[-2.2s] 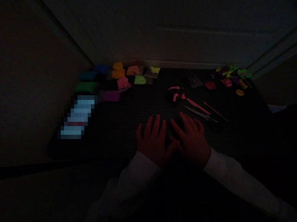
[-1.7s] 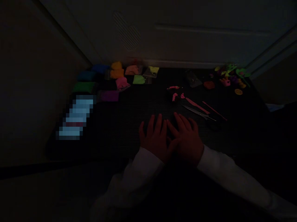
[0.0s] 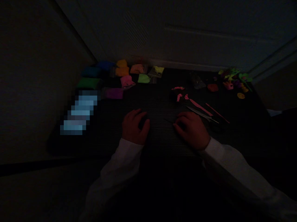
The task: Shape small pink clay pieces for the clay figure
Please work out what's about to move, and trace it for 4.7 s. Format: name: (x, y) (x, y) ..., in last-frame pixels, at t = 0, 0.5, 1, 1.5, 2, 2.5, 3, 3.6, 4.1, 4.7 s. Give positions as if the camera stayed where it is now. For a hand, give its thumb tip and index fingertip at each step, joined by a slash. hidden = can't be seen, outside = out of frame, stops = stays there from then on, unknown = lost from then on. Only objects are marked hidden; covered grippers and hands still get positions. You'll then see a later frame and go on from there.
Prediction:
right hand: (176, 125)/(176, 124) (175, 131)/(174, 121) (168, 143)/(163, 124) unknown

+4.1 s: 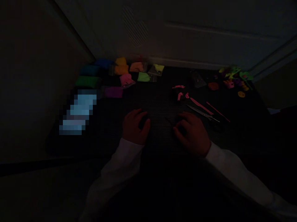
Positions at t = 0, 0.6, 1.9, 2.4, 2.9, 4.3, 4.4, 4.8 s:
right hand: (176, 129)/(177, 127) (166, 139)/(165, 120) unknown

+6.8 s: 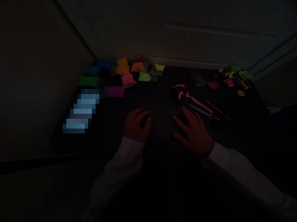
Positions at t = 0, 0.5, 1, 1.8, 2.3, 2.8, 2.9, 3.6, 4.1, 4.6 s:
right hand: (175, 136)/(175, 117) (170, 132)/(169, 114) (170, 135)/(168, 116) (176, 133)/(174, 114) (171, 136)/(168, 116) unknown

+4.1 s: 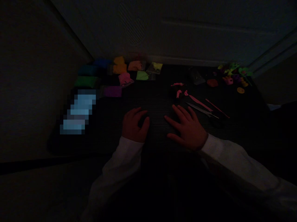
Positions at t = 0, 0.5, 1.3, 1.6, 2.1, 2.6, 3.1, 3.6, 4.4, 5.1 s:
right hand: (169, 135)/(167, 117) (168, 135)/(167, 116) (175, 133)/(175, 113) (169, 138)/(170, 117) (170, 135)/(171, 116) (178, 131)/(181, 110) unknown

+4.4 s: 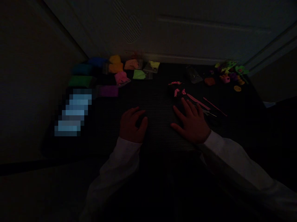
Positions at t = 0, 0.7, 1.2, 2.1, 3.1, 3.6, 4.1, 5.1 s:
thin black clay strip: hidden hidden hidden hidden (177, 115) (170, 116) (171, 113) hidden

